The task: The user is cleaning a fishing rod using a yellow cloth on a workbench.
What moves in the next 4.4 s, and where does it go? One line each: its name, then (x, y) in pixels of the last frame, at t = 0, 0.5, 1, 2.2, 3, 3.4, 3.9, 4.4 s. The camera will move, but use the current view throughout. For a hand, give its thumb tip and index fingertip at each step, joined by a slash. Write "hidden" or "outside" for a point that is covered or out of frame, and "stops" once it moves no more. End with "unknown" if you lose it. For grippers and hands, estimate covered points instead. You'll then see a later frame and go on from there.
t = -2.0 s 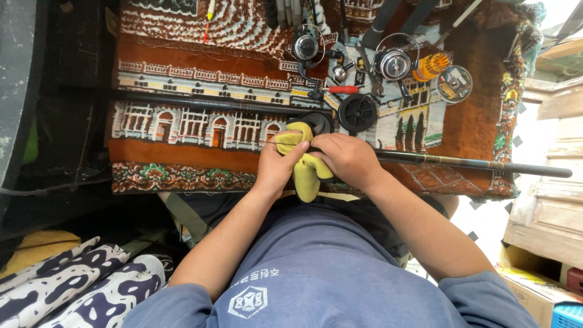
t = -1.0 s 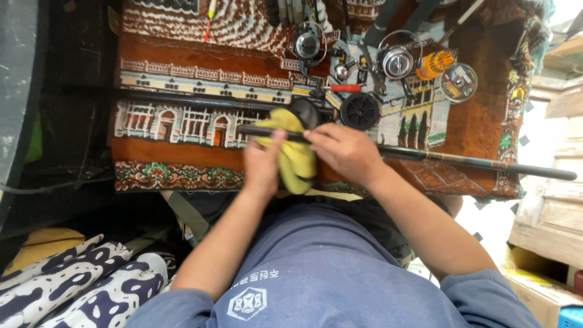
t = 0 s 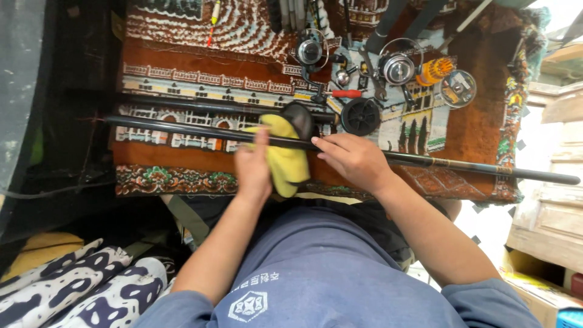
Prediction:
black telescopic fishing rod: (351, 149) (338, 149) (330, 150) (334, 157) (381, 160) (406, 162) (428, 166) (426, 164)
yellow cleaning cloth: (285, 155) (284, 153) (307, 163) (302, 166) (277, 156) (277, 157) (302, 166) (300, 163)
left hand: (267, 129)/(272, 133) (266, 131)/(269, 127) (311, 142)/(302, 134) (297, 142)/(297, 141) (241, 130)/(257, 126) (226, 133)/(255, 123) (295, 146)/(293, 136) (301, 145)/(294, 133)

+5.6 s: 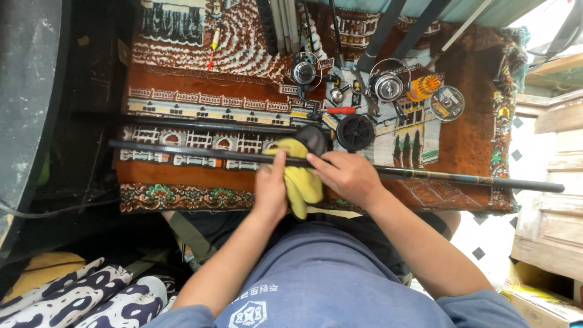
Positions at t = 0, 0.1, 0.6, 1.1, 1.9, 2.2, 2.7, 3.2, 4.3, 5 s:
black telescopic fishing rod: (342, 168) (341, 166) (337, 166) (341, 165) (400, 177) (405, 175) (428, 173) (448, 167) stops
yellow cleaning cloth: (299, 175) (293, 176) (301, 176) (293, 172) (285, 169) (306, 172) (300, 177) (312, 180) stops
left hand: (284, 145)/(289, 156) (275, 142)/(283, 158) (295, 154)/(291, 152) (278, 149)/(279, 150) (265, 137)/(270, 145) (294, 147)/(292, 147) (262, 149)/(286, 145) (307, 157)/(307, 155) (315, 156)/(314, 150) (308, 163)/(303, 144)
right hand: (314, 171)/(311, 158) (320, 171)/(315, 157) (321, 172)/(317, 157) (326, 169)/(323, 154) (339, 170)/(337, 154) (330, 168)/(325, 151) (322, 170)/(316, 152) (317, 169)/(310, 154) (321, 157)/(316, 140) (324, 154)/(317, 137)

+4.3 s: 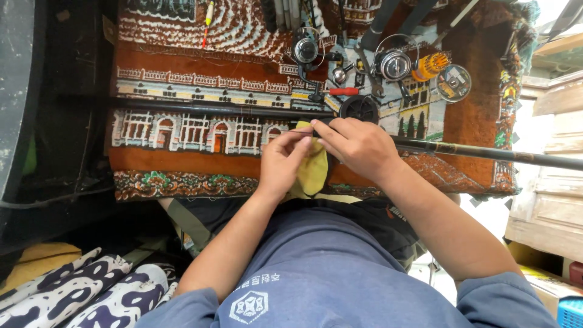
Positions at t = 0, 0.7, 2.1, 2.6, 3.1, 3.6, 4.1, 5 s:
black telescopic fishing rod: (451, 149) (450, 148) (417, 142) (380, 136) (360, 141) (360, 134) (365, 133) (365, 144)
yellow cleaning cloth: (311, 164) (311, 164) (304, 154) (266, 138) (288, 148) (291, 146) (296, 141) (296, 141)
small black strap: hidden hidden hidden (314, 130) (308, 126) (302, 121) (302, 119) (305, 139)
left hand: (314, 138)/(313, 132) (306, 146)/(301, 127) (310, 147)/(306, 126) (249, 126)/(261, 121) (287, 142)/(287, 135) (279, 150)/(265, 119) (286, 146)/(276, 119) (303, 133)/(308, 128)
right hand: (320, 139)/(315, 121) (323, 137)/(316, 119) (306, 136)/(303, 128) (358, 141)/(368, 125) (338, 152)/(352, 137) (346, 141)/(357, 136) (348, 141)/(359, 131) (348, 152)/(365, 138)

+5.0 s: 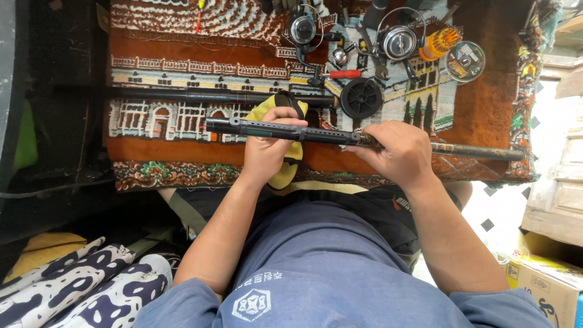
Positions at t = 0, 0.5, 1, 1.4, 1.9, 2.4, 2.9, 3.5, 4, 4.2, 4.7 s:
black telescopic fishing rod: (364, 139) (366, 136) (365, 135) (366, 135) (366, 136) (370, 140) (374, 144) (378, 146) (381, 149) (383, 149) (393, 138)
left hand: (299, 128)/(305, 123) (298, 151)/(289, 125) (301, 145)/(283, 145) (297, 136)/(298, 127) (297, 136)/(297, 137) (292, 139)/(291, 145) (291, 138)/(288, 142) (295, 140)/(290, 143) (290, 148)/(289, 121) (290, 150)/(286, 127) (293, 145)/(289, 128)
right hand: (347, 148)/(365, 133) (348, 139)/(368, 127) (354, 136)/(366, 124) (354, 134)/(368, 125) (353, 136)/(366, 126) (353, 138)/(365, 129) (348, 140)/(359, 133) (350, 138)/(358, 134) (350, 141)/(356, 138) (348, 144)/(355, 137) (353, 133)/(358, 128)

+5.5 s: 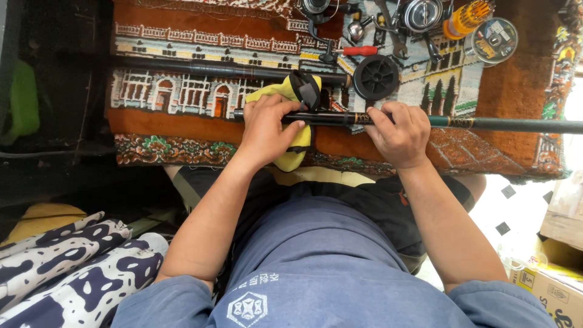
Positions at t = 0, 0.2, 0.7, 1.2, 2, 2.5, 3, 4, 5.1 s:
black telescopic fishing rod: (408, 121) (408, 121) (408, 122) (408, 121) (408, 121) (408, 120) (405, 120) (399, 113) (403, 111)
small black strap: hidden hidden hidden hidden hidden hidden hidden (303, 119) (323, 124)
left hand: (303, 125)/(300, 109) (302, 125)/(301, 109) (302, 124)/(303, 109) (304, 121)/(308, 112) (305, 122)/(304, 122) (304, 120)/(298, 100) (307, 122)/(304, 120) (306, 130)/(302, 129) (330, 145)/(324, 142)
right hand: (367, 114)/(372, 111) (367, 112)/(372, 111) (362, 118)/(371, 111) (360, 116)/(371, 111) (364, 112)/(372, 110) (363, 113)/(372, 108) (360, 115)/(370, 107) (363, 122)/(377, 102) (366, 113)/(381, 98)

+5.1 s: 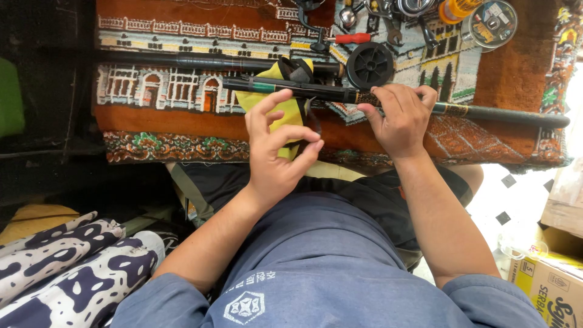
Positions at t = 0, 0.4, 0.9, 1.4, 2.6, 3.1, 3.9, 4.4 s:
black telescopic fishing rod: (395, 103) (394, 103) (396, 103) (397, 103) (390, 104) (377, 111) (363, 111) (359, 113)
small black strap: (312, 118) (327, 121) (327, 146) (324, 106) hidden hidden hidden hidden
left hand: (321, 140)/(314, 137) (322, 129)/(318, 126) (327, 131)/(315, 97) (319, 89)/(320, 77) (275, 116)/(248, 99) (270, 106)/(272, 96) (283, 112)/(284, 99) (284, 110)/(271, 97)
right hand: (358, 105)/(373, 90) (356, 105)/(371, 91) (355, 105)/(371, 88) (357, 106)/(371, 90) (359, 110)/(375, 93) (357, 124)/(375, 103) (351, 121)/(360, 98) (347, 124)/(354, 100)

